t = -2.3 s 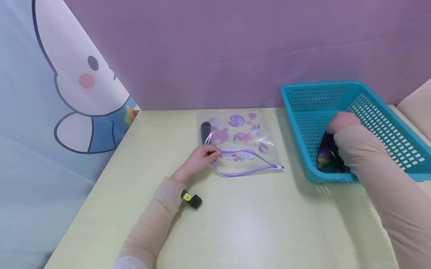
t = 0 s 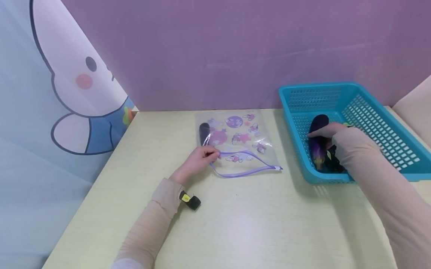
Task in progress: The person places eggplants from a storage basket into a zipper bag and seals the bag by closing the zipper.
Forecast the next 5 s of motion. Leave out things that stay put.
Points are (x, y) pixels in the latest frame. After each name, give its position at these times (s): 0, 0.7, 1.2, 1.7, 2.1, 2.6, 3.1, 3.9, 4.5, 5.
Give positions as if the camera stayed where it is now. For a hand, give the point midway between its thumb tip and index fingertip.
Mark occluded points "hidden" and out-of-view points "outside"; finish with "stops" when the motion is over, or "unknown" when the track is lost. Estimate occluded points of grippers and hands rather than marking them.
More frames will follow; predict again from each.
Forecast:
long purple eggplant with pale stem: (317, 140) (319, 136) (319, 133) (319, 130) (317, 127) (316, 124) (316, 122) (317, 121) (318, 117) (315, 116)
right hand: (317, 134) (318, 131) (316, 128) (316, 123) (316, 119) (316, 115) (316, 113) (320, 109) (320, 105) (315, 103)

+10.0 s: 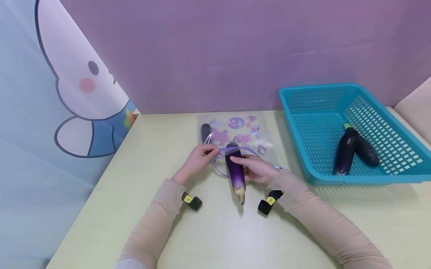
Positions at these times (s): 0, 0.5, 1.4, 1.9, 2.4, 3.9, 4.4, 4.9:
long purple eggplant with pale stem: (236, 171) (236, 169) (232, 159) (228, 153) (226, 146) (219, 137) stops
right hand: (231, 159) (231, 157) (229, 154) (224, 150) (221, 142) stops

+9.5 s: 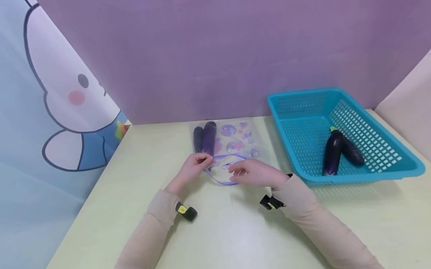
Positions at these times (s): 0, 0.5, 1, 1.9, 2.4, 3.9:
right hand: (228, 176) (232, 172) (238, 169) (256, 151) (272, 139) (301, 130)

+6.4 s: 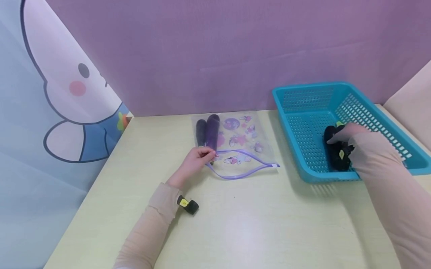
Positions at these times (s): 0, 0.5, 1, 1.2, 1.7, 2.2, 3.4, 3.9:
dark glossy eggplant: (333, 147) (331, 148) (329, 148) (329, 149) (327, 149) (327, 148) (325, 127) (326, 120)

